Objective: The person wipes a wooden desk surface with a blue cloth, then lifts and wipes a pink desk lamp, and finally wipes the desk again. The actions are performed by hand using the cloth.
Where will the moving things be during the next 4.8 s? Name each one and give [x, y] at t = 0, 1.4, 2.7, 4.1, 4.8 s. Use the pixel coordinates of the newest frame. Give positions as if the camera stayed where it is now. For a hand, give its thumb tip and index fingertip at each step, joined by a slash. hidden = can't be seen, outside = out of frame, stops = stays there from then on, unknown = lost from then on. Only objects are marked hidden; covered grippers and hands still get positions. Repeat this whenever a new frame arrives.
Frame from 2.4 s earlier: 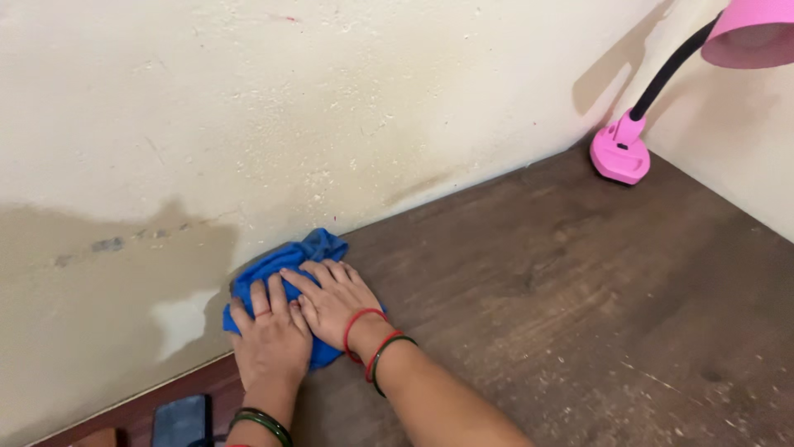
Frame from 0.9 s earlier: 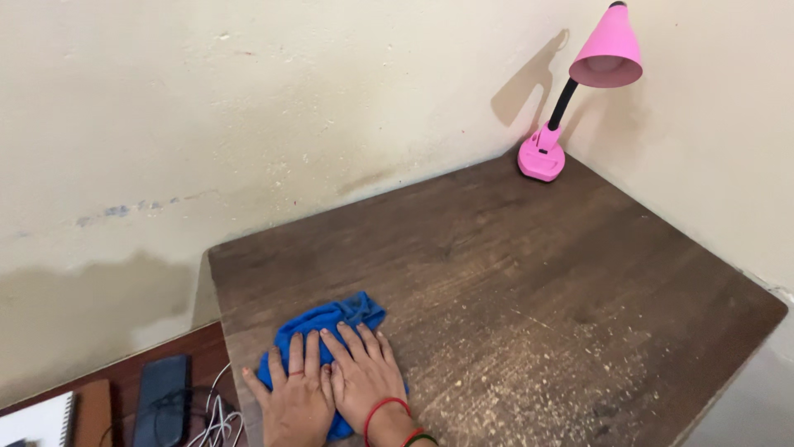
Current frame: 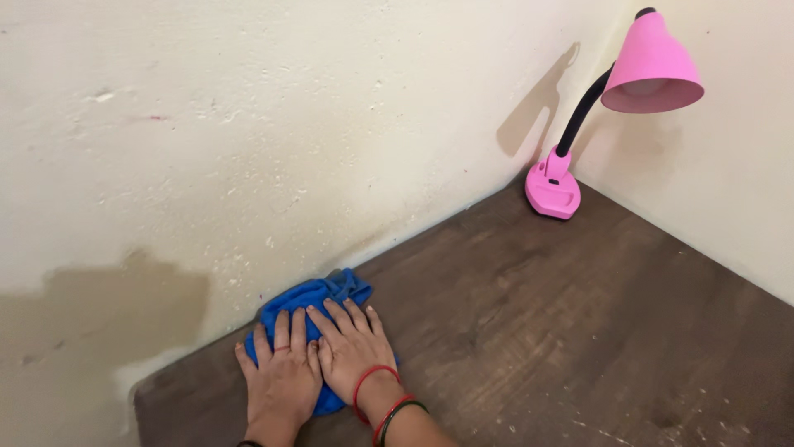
blue cloth: [308, 333] outside [413, 332] [438, 321] [483, 366]
left hand: [315, 346]/[296, 312] outside/[365, 432] [416, 348]/[407, 310] [440, 344]/[435, 302] [480, 395]/[475, 347]
right hand: [322, 342]/[312, 307] outside [429, 348]/[426, 311] [453, 345]/[456, 308] [500, 405]/[499, 359]

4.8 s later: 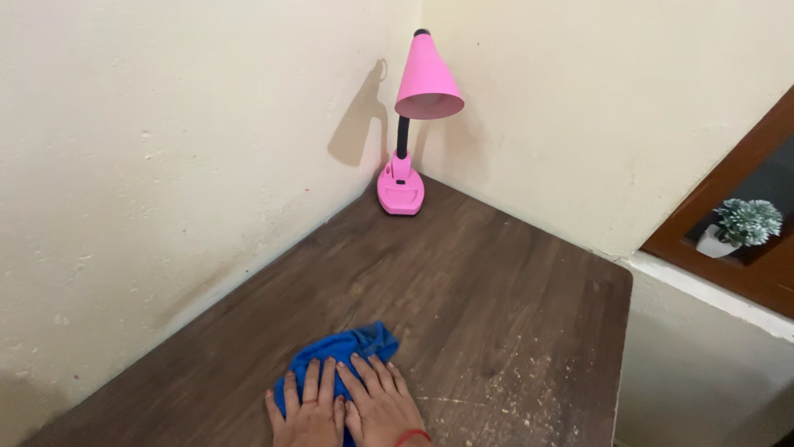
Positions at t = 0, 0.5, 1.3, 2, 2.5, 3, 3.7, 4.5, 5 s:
blue cloth: [335, 375] [332, 306] [322, 238] [359, 274] [369, 258] [368, 238] [416, 287] [432, 227] [431, 215]
left hand: [340, 402]/[329, 359] [336, 319]/[321, 289] [327, 244]/[313, 225] [361, 288]/[351, 258] [372, 267]/[363, 241] [371, 244]/[360, 222] [419, 305]/[412, 267] [435, 236]/[424, 216] [437, 223]/[422, 206]
right hand: [349, 408]/[344, 365] [346, 315]/[338, 285] [334, 241]/[327, 221] [372, 284]/[366, 260] [381, 264]/[376, 242] [379, 240]/[374, 220] [428, 304]/[425, 276] [444, 232]/[438, 214] [445, 220]/[436, 203]

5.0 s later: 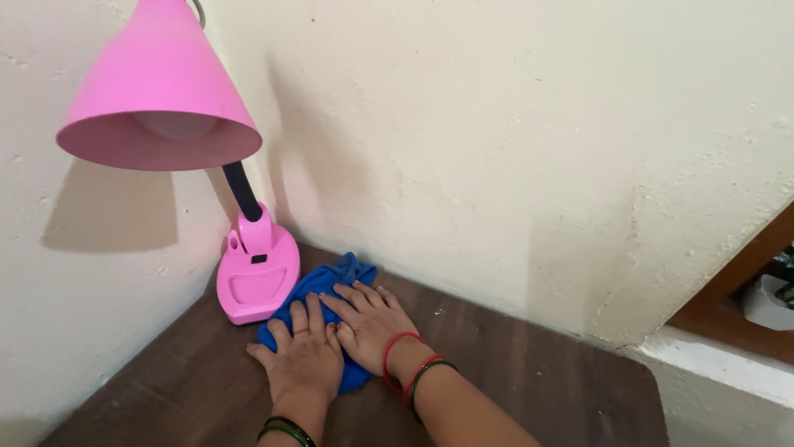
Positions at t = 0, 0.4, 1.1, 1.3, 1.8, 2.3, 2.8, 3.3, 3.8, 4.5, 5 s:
blue cloth: [320, 317] [325, 317] [406, 432] [416, 421] [425, 348] [429, 318] [444, 352] outside [530, 405] [531, 361] outside
left hand: [332, 329]/[309, 298] [336, 331]/[317, 299] outside/[399, 402] outside/[409, 389] [429, 358]/[413, 316] [432, 322]/[413, 286] [449, 361]/[430, 320] outside/[505, 433] [534, 415]/[515, 361] [529, 360]/[511, 318] outside/[565, 420]
right hand: [339, 328]/[327, 294] [345, 331]/[336, 297] outside/[424, 423] outside/[433, 410] [443, 364]/[433, 323] [447, 326]/[436, 291] [465, 369]/[453, 326] outside [551, 425]/[541, 374] [548, 370]/[539, 329] outside/[597, 442]

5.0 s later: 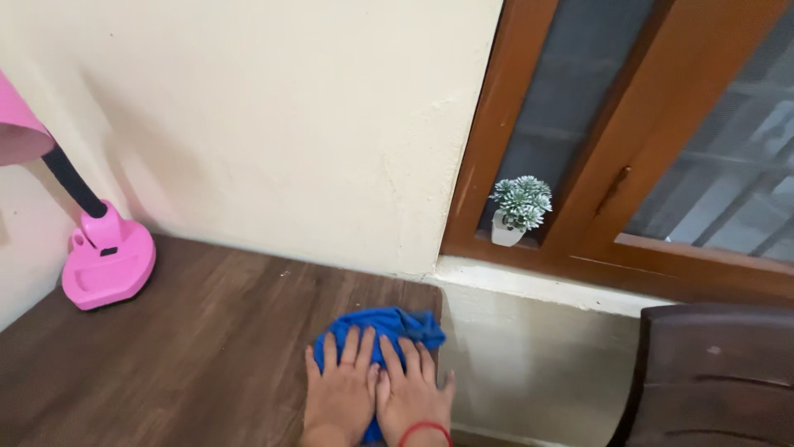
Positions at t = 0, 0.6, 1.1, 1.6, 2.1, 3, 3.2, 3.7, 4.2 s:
blue cloth: [375, 360] [393, 327] [392, 303] [392, 320] [380, 404] outside outside outside [273, 418]
left hand: [376, 369]/[369, 328] [397, 334]/[387, 300] [397, 304]/[387, 275] [395, 325]/[385, 295] [382, 416]/[372, 372] outside outside outside/[273, 423] [276, 431]/[265, 385]
right hand: [382, 376]/[386, 337] [402, 341]/[404, 308] [403, 307]/[403, 281] [402, 331]/[403, 302] [391, 422]/[391, 377] outside outside outside/[292, 434] [281, 442]/[281, 393]

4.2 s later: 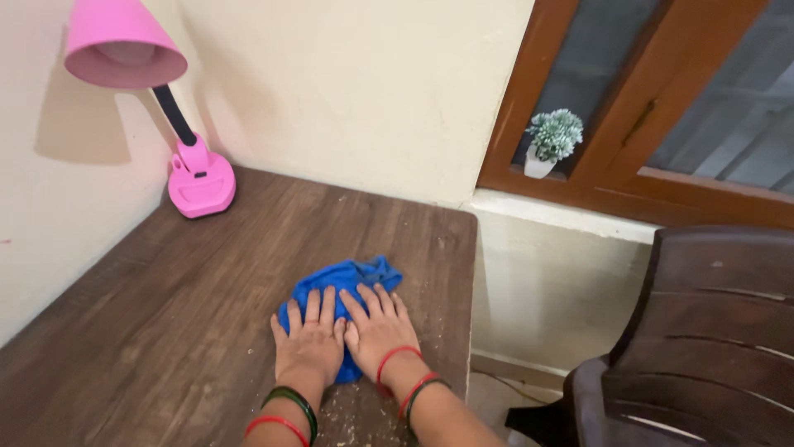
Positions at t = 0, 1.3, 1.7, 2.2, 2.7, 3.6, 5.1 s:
blue cloth: [339, 310] [284, 433] [244, 373] [209, 309] [198, 335] [194, 422] [94, 398]
left hand: [342, 321]/[329, 288] outside/[270, 402] [249, 384]/[228, 345] [216, 318]/[195, 289] [208, 346]/[184, 316] outside/[184, 408] [108, 404]/[75, 375]
right hand: [349, 326]/[345, 291] outside/[291, 413] [253, 389]/[246, 345] [221, 319]/[212, 288] [212, 348]/[203, 312] outside/[204, 406] [116, 405]/[99, 369]

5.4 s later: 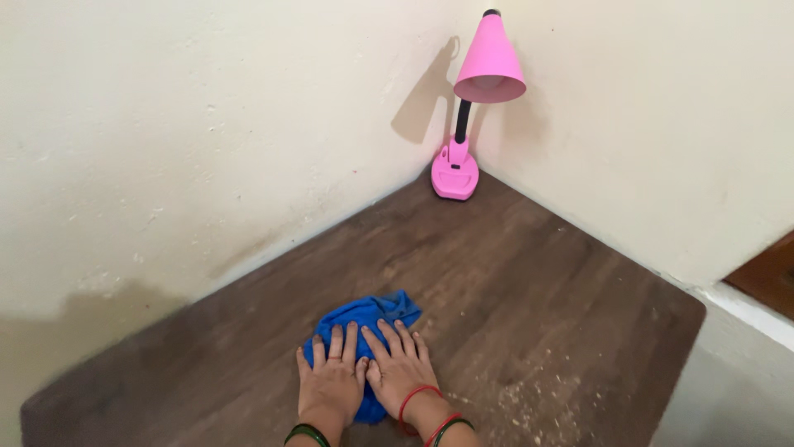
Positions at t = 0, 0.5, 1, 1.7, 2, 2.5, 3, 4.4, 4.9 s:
blue cloth: [360, 350] [347, 374] [313, 309] [291, 293] [258, 328] [172, 406] [243, 372] outside outside
left hand: [364, 361]/[350, 323] [351, 386]/[336, 345] [319, 321]/[304, 288] [297, 302]/[283, 273] [261, 340]/[245, 308] [178, 425]/[152, 386] [259, 382]/[233, 347] outside outside/[308, 413]
right hand: [371, 365]/[367, 328] [357, 391]/[353, 349] [322, 321]/[318, 290] [303, 305]/[298, 274] [264, 341]/[260, 306] [177, 424]/[171, 381] [257, 387]/[247, 348] outside outside/[326, 424]

